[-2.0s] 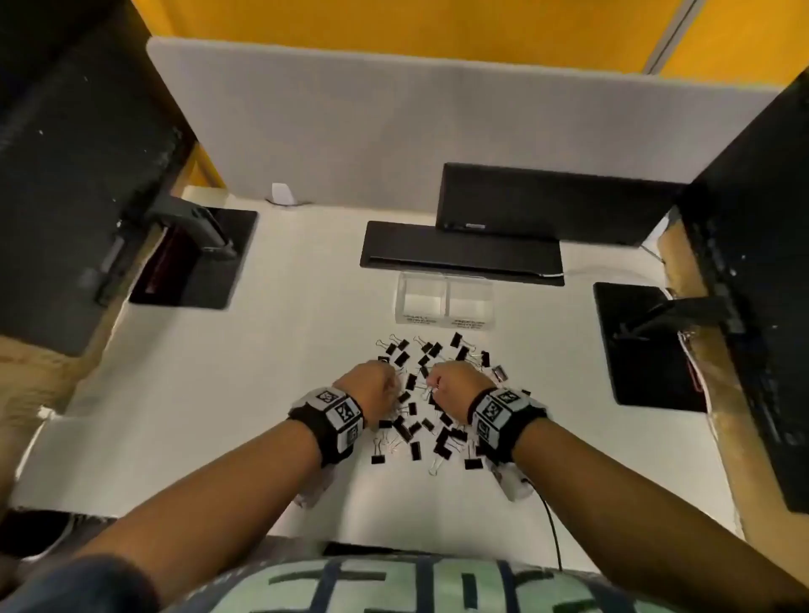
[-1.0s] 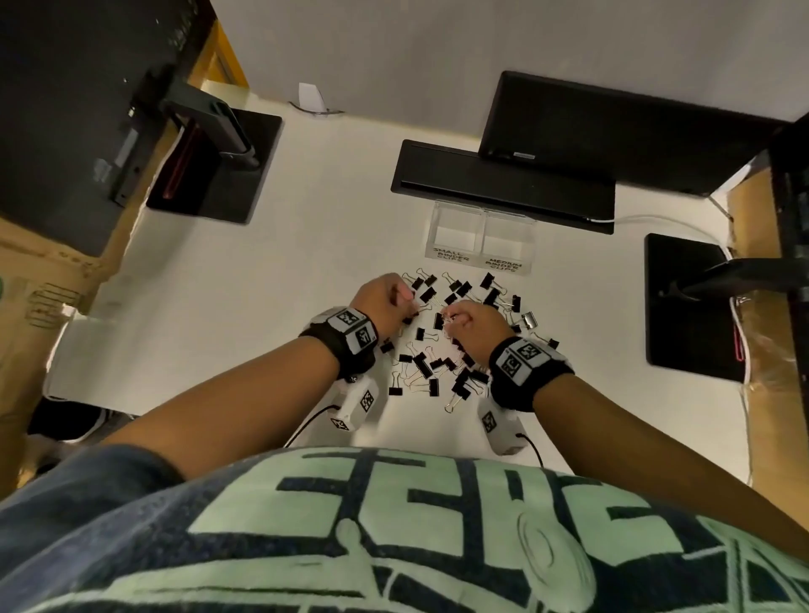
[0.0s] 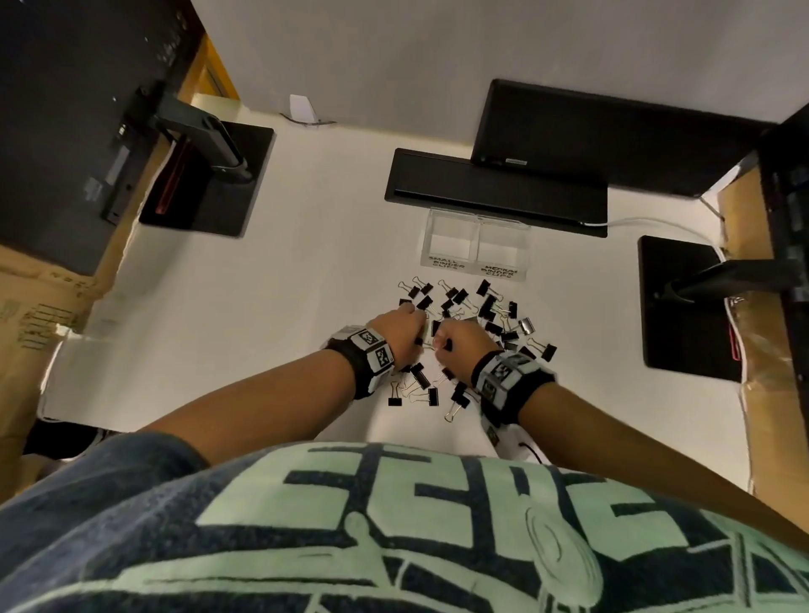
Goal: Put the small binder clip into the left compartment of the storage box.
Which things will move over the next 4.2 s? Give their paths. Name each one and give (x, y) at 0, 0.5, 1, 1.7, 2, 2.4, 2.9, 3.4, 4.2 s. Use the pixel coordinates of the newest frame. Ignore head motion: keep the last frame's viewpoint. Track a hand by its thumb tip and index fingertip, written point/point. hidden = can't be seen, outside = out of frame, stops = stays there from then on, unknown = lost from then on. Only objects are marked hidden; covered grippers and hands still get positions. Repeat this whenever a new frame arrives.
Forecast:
small black binder clip: (447, 344) (458, 235) (453, 237) (447, 241) stops
small black binder clip: hidden (416, 266) (423, 258) (434, 246) stops
small black binder clip: hidden hidden hidden (427, 290) (427, 290) (427, 290) (428, 292) (433, 264) (443, 216)
left hand: (415, 344)/(415, 333) (420, 267)/(423, 270) (445, 231)/(457, 230) (409, 283)/(414, 280) (417, 294)/(413, 282) (422, 295)/(412, 287) (422, 291)/(426, 286) (419, 300)/(422, 288) (449, 219)/(454, 215)
right hand: (442, 347)/(438, 349) (465, 241)/(449, 237) (496, 288)/(477, 287) (444, 316)/(453, 311) (460, 303)/(468, 313) (473, 295)/(466, 299) (446, 313)/(448, 311) (468, 217)/(458, 217) (464, 286)/(455, 290)

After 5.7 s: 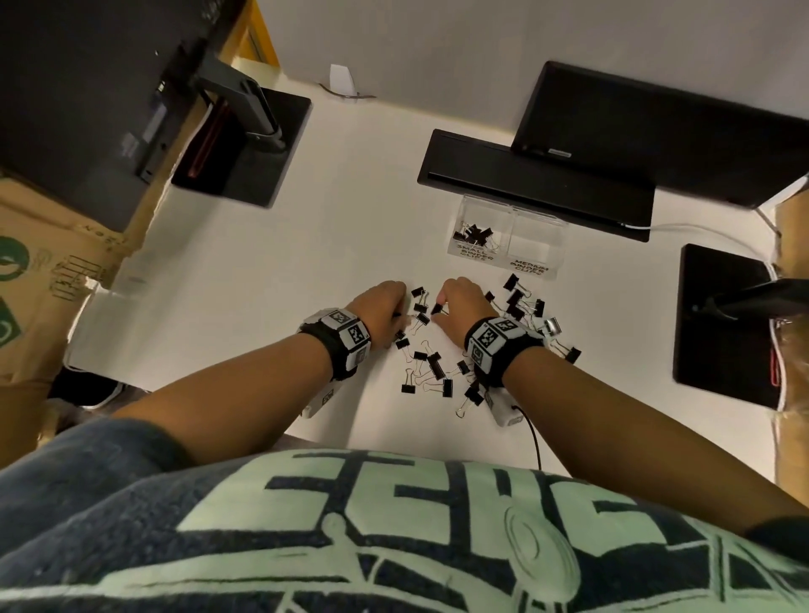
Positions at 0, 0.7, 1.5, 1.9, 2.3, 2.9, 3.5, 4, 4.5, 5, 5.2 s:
small black binder clip: (436, 308) (485, 226) hidden hidden hidden hidden hidden hidden hidden hidden hidden
small black binder clip: (418, 292) (418, 292) (417, 298) (419, 301) (434, 300) (473, 293) (514, 285) (501, 219) (473, 231) hidden hidden
small black binder clip: (420, 308) (415, 311) (409, 314) (408, 313) (412, 313) (415, 307) (496, 211) hidden hidden hidden hidden
left hand: (403, 313)/(399, 314) (424, 301)/(410, 298) (398, 309)/(409, 301) (411, 318)/(410, 303) (408, 315)/(412, 307) (406, 314)/(419, 302) (489, 215)/(497, 207) (451, 236)/(457, 235) (387, 341)/(401, 330) (384, 336)/(393, 331) (387, 338)/(403, 330)
right hand: (435, 310)/(441, 300) (495, 225)/(482, 221) (423, 298)/(422, 289) (419, 304)/(415, 296) (440, 302)/(434, 295) (425, 330)/(426, 318) (515, 273)/(505, 275) (506, 222)/(486, 217) (480, 230)/(461, 228) (415, 357)/(414, 339) (415, 353)/(420, 341)

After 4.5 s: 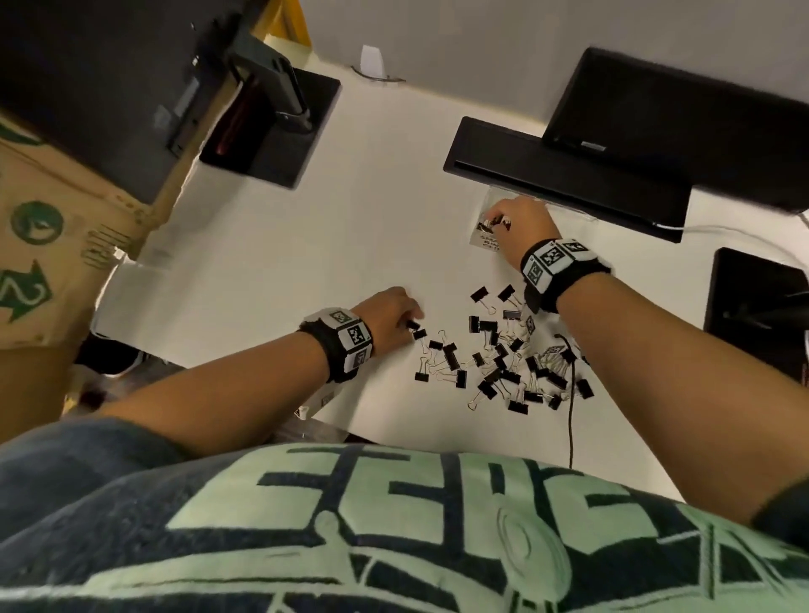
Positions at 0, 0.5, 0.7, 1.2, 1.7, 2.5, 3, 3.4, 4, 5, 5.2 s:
small black binder clip: (412, 325) (410, 322) (409, 324) (403, 331) (412, 315) (435, 333) (445, 321) (443, 315) (509, 212) hidden hidden
small black binder clip: (420, 334) (420, 334) (420, 334) (420, 334) (420, 334) (420, 334) (420, 334) (420, 334) (455, 353) hidden hidden
small black binder clip: (436, 345) (436, 345) (437, 341) (448, 325) (465, 324) (478, 357) (524, 271) (514, 216) hidden hidden hidden
left hand: (404, 328)/(418, 318) (400, 323)/(410, 319) (404, 326)/(419, 318) (404, 331)/(404, 320) (405, 316)/(416, 309) (424, 330)/(425, 327) (434, 319)/(438, 316) (431, 313)/(437, 312) (498, 208)/(507, 212) (430, 378)/(409, 365) (426, 375)/(418, 367)
right hand: (506, 221)/(486, 218) (431, 345)/(430, 328) (430, 342)/(436, 331) (453, 330)/(443, 314) (457, 322)/(455, 309) (477, 361)/(479, 347) (505, 270)/(511, 265) (515, 220)/(507, 210) (449, 355)/(437, 350) (467, 357)/(470, 339) (473, 356)/(479, 349)

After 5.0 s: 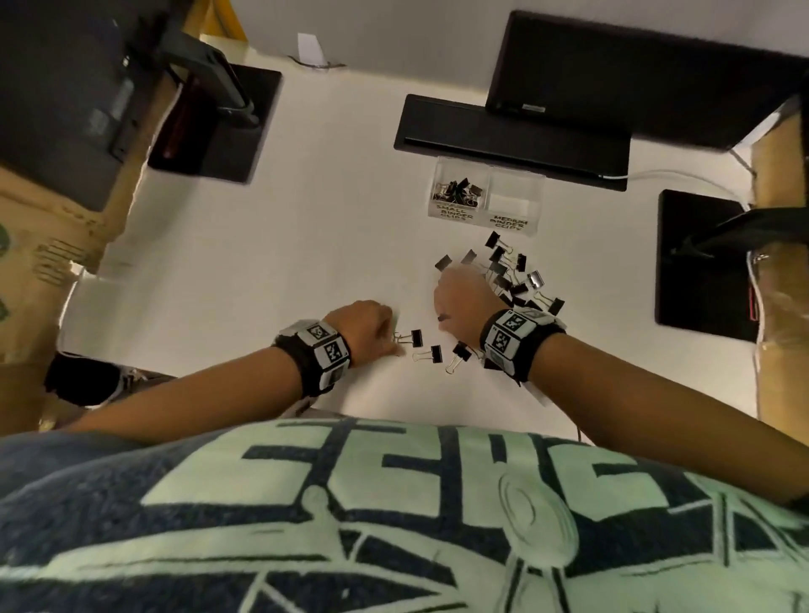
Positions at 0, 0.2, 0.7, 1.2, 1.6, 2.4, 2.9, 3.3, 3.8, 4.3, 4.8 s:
small black binder clip: hidden hidden (540, 288) (490, 304) (507, 297) (457, 182) hidden hidden hidden hidden hidden
left hand: (404, 348)/(382, 338) (401, 346)/(391, 339) (406, 282)/(406, 300) (462, 285)/(461, 284) (470, 302)/(461, 298) (451, 275)/(449, 272) (454, 167)/(457, 164) (470, 189)/(470, 172) (461, 320)/(479, 317) (457, 317)/(454, 311) (449, 295)/(460, 306)
right hand: (439, 323)/(439, 307) (443, 321)/(448, 314) (534, 277)/(523, 284) (481, 306)/(489, 296) (491, 299)/(495, 302) (457, 188)/(451, 178) (487, 308)/(462, 302) (478, 315)/(468, 306) (532, 294)/(521, 287) (503, 325)/(506, 312) (500, 325)/(515, 325)

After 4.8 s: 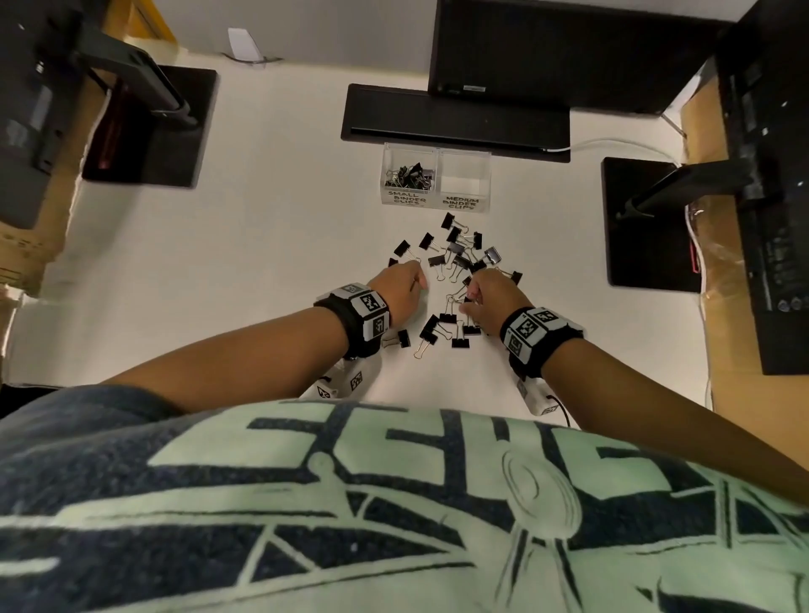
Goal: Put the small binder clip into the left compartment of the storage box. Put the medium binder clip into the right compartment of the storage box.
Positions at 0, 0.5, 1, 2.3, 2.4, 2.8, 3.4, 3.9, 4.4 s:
small black binder clip: (416, 284) (410, 198) (416, 162) hidden hidden hidden hidden hidden hidden
small black binder clip: (469, 297) (482, 287) (464, 289) hidden hidden hidden hidden hidden hidden
left hand: (409, 279)/(421, 288) (405, 200)/(419, 203) (406, 167)/(418, 158) (386, 272)/(384, 254) (383, 275)/(377, 254) (442, 302)/(455, 288) (446, 301)/(454, 291) (449, 301)/(454, 292) (431, 214)/(436, 211)
right hand: (463, 303)/(476, 302) (472, 292)/(471, 285) (462, 292)/(467, 287) (493, 254)/(485, 258) (497, 280)/(493, 280) (503, 280)/(493, 276) (508, 290)/(501, 288) (482, 328)/(490, 321) (501, 298)/(488, 292)

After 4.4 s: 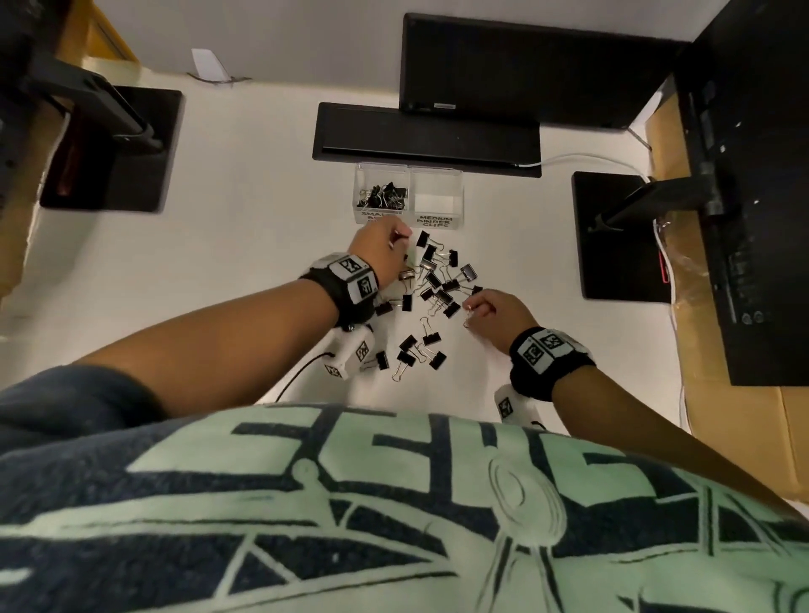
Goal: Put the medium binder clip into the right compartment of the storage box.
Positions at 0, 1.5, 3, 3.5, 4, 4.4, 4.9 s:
medium black binder clip: (437, 360) (437, 360) (437, 360) (437, 360) (437, 360) (438, 349) (435, 343)
left hand: (404, 236)/(409, 232) (362, 295)/(357, 284) (408, 293)/(426, 265) (410, 319)/(415, 298) (398, 324)/(399, 322) (371, 284)/(387, 286) (392, 357)/(381, 340)
right hand: (477, 316)/(465, 311) (382, 191)/(376, 188) (478, 276)/(472, 258) (474, 303)/(475, 290) (436, 328)/(438, 313) (428, 352)/(426, 340) (413, 324)/(411, 326)

